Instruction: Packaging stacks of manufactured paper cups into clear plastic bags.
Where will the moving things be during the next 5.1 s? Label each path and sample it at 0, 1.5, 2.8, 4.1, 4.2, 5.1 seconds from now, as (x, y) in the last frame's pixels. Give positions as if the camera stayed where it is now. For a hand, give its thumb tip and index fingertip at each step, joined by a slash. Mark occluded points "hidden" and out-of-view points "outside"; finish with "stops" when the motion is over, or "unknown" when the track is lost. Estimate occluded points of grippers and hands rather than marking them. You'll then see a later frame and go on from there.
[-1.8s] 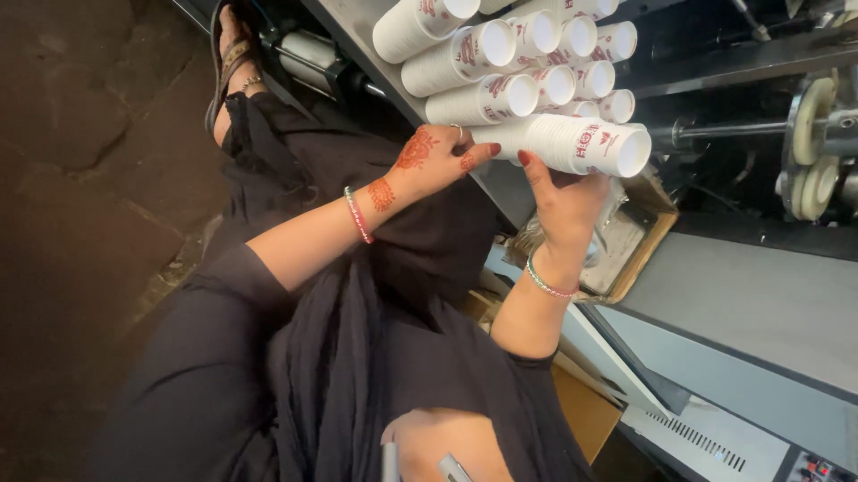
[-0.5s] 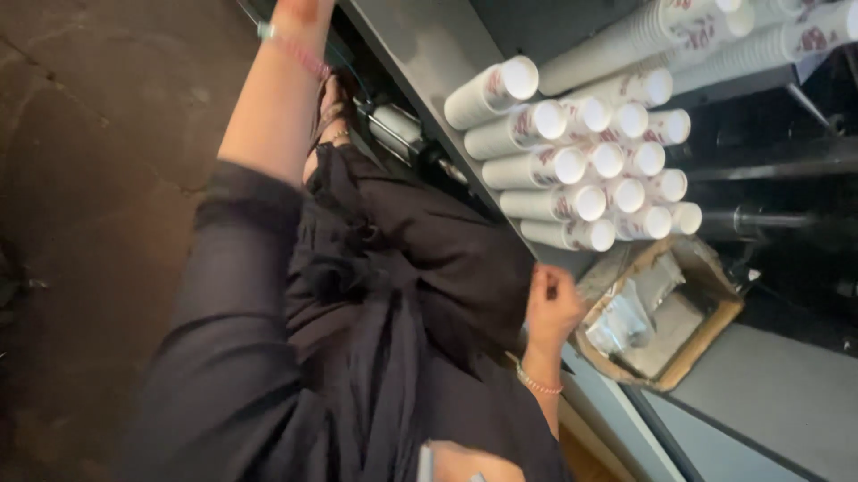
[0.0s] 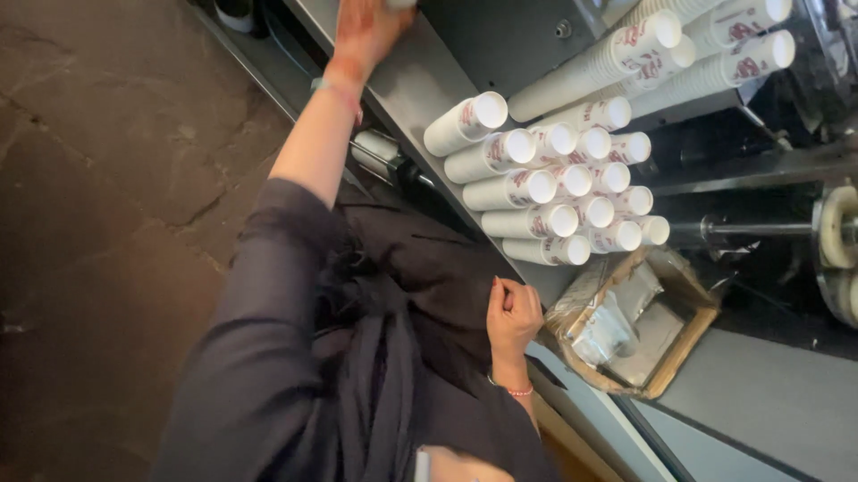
short stack of paper cups: hidden (673, 316) (638, 334) (544, 245) (558, 246) (424, 113)
stack of white paper cups: hidden (578, 279) (564, 294) (504, 234) (502, 234) (524, 221)
right hand: (497, 278)/(500, 284) (531, 283)/(572, 257) (526, 292)/(564, 273) (514, 250)/(546, 220) (534, 252)/(569, 222) (599, 299)/(604, 295)

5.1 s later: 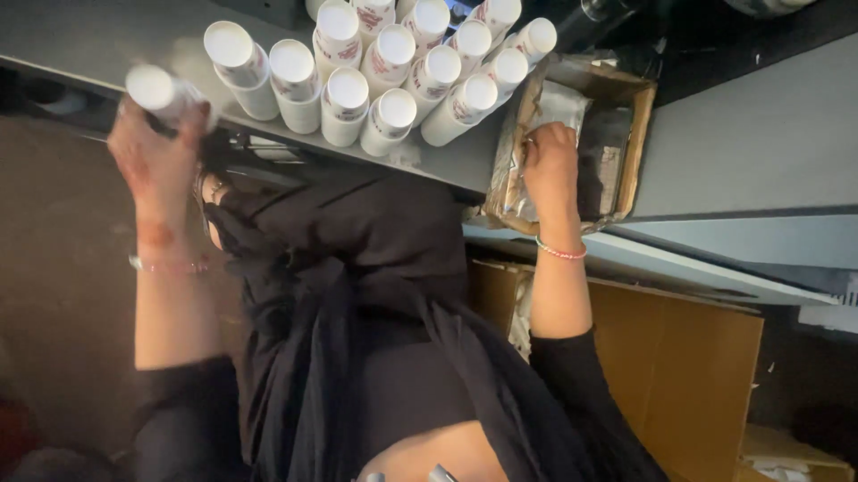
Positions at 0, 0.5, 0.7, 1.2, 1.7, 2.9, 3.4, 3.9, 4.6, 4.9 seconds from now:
short stack of paper cups: (168, 98) (164, 74) stops
stack of white paper cups: (459, 110) (459, 110) (459, 110) (459, 110) (459, 110) (459, 110) (459, 110) (397, 205) (392, 287) (571, 298)
clear plastic bag: (552, 123) (515, 160) (426, 230) (366, 231) (417, 241) (410, 257) (515, 169) (395, 205) (394, 286) (572, 298)
clear plastic bag: hidden hidden hidden hidden hidden hidden (396, 275) (418, 256) (398, 264) (386, 269)
left hand: (207, 112)/(176, 95) (309, 163)/(304, 157) (405, 209)/(408, 186) (305, 181)/(312, 176) (397, 204)/(383, 212) (412, 233)/(400, 241) (410, 163)/(418, 165) (384, 177)/(384, 172) (440, 246)/(430, 227) (416, 203)/(409, 204)
right hand: (531, 141)/(533, 134) (527, 174)/(523, 169) (455, 223)/(457, 218) (425, 229)/(435, 224) (446, 167)/(456, 171) (408, 228)/(415, 225) (464, 146)/(467, 144) (420, 155)/(424, 149) (431, 272)/(441, 247) (554, 270)/(561, 260)

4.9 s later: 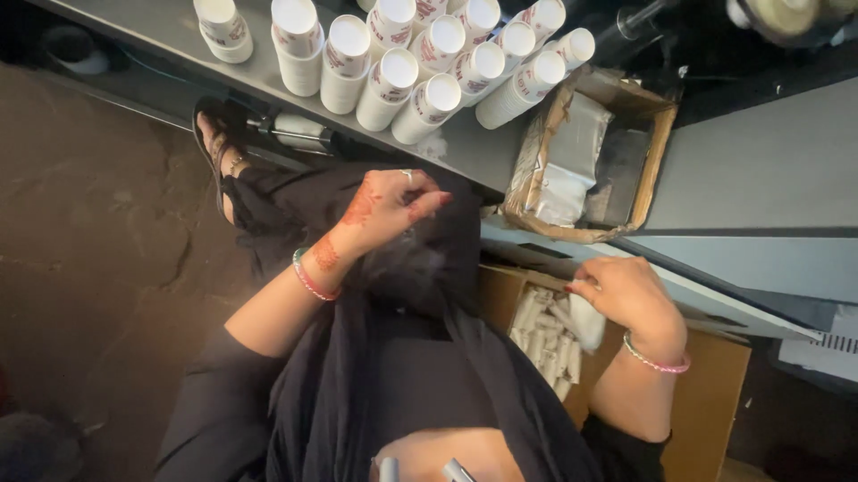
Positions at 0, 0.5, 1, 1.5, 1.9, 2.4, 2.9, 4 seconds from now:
stack of white paper cups: (520, 90) (514, 100) (457, 136) (457, 136) (457, 136) (457, 136) (457, 136) (443, 271)
clear plastic bag: (409, 261) (395, 267) (405, 266) (451, 237) (460, 246) (445, 243) (515, 196) (452, 263)
left hand: (449, 200)/(441, 199) (437, 210)/(429, 208) (445, 205)/(430, 206) (428, 186)/(428, 178) (433, 197)/(435, 190) (438, 207)/(429, 228) (457, 180)/(462, 179) (470, 251)/(470, 220)
right hand: (570, 286)/(579, 277) (528, 95)/(554, 92) (484, 171)/(496, 152) (469, 221)/(466, 224) (469, 234)/(452, 236) (461, 205)/(459, 210) (503, 155)/(509, 149) (519, 188)/(525, 190)

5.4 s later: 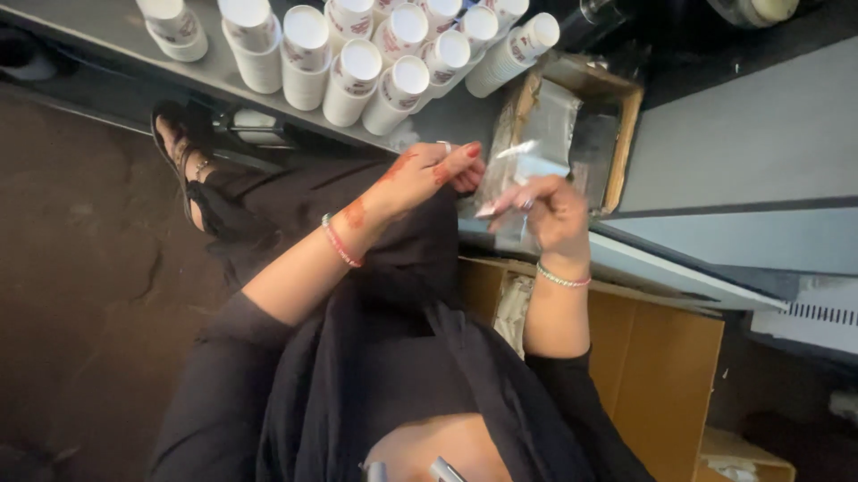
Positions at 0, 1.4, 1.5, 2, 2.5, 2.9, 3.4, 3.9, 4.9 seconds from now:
stack of white paper cups: (440, 64) (440, 64) (440, 64) (440, 64) (431, 149) (428, 255) (392, 272) hidden hidden
clear plastic bag: (520, 187) (436, 248) (425, 262) (448, 226) (434, 148) (422, 250) (391, 272) hidden hidden
left hand: (469, 152)/(476, 171) (404, 192)/(413, 185) (401, 194)/(405, 206) (435, 212)/(425, 208) (387, 153)/(389, 152) (417, 154)/(420, 142) (445, 240)/(435, 218) (417, 197)/(419, 196) (420, 179)/(420, 181)
right hand: (531, 204)/(526, 200) (449, 212)/(444, 214) (442, 199)/(437, 205) (454, 168)/(456, 167) (450, 129)/(442, 129) (436, 180)/(437, 176) (436, 249)/(448, 225) (554, 156)/(549, 151) (470, 208)/(465, 207)

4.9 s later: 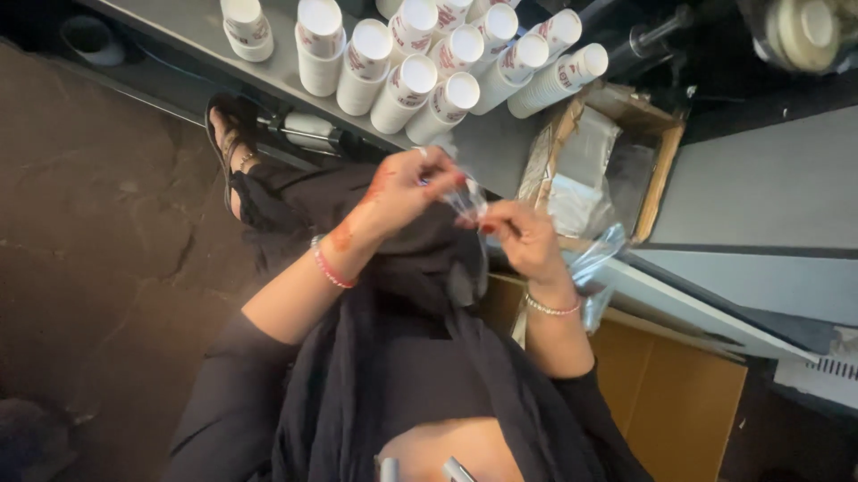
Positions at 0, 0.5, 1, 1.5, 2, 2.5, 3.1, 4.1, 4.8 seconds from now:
stack of white paper cups: (508, 74) (508, 74) (506, 83) (458, 121) (458, 121) (458, 121) (450, 152) (524, 229) hidden
clear plastic bag: (466, 234) (461, 243) (462, 254) (458, 252) (456, 228) (449, 219) (470, 138) (524, 229) hidden
left hand: (458, 179)/(456, 180) (433, 190)/(426, 193) (435, 211)/(437, 204) (431, 217)/(442, 207) (433, 183)/(435, 182) (453, 227)/(442, 224) (414, 151)/(415, 152) (468, 298)/(480, 278) (436, 294)/(439, 285)
right hand: (505, 211)/(501, 209) (583, 199)/(585, 205) (536, 62)/(551, 57) (512, 151)/(518, 133) (466, 193)/(461, 201) (435, 176)/(441, 179) (459, 147)/(468, 130) (538, 252)/(552, 238) (562, 154)/(559, 145)

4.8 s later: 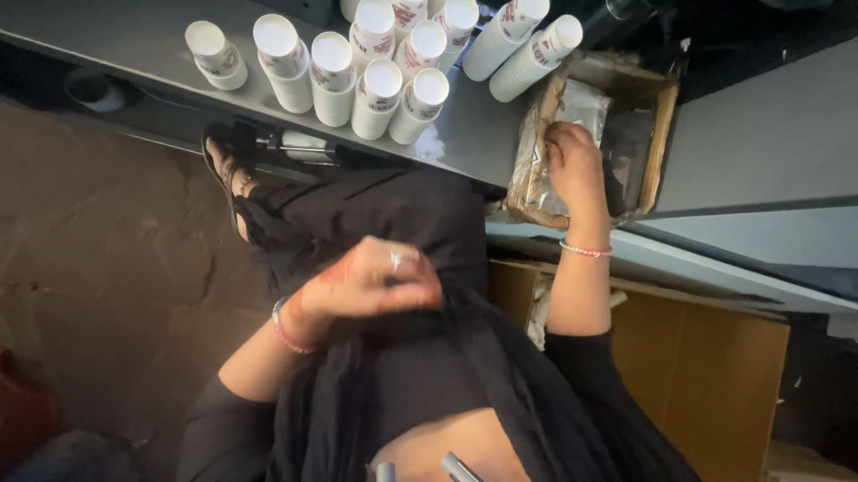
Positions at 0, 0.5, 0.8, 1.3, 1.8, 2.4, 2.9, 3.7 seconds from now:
stack of white paper cups: (536, 59) (536, 59) (536, 59) (536, 59) (511, 76) (438, 127) (438, 127) (445, 157)
clear plastic bag: (574, 127) (555, 155) (503, 200) (410, 234) (420, 265) (437, 247) (440, 244) (501, 134)
left hand: (429, 308)/(432, 298) (435, 217)/(434, 223) (479, 185)/(482, 173) (387, 173)/(378, 188) (429, 236)/(420, 236) (429, 212)/(439, 188) (418, 208)/(418, 221) (410, 155)/(411, 155)
right hand: (551, 143)/(548, 134) (560, 137)/(571, 135) (523, 203)/(524, 198) (549, 152)/(558, 145) (517, 72)/(537, 48) (436, 214)/(433, 193) (429, 210)/(435, 209) (464, 138)/(462, 124)

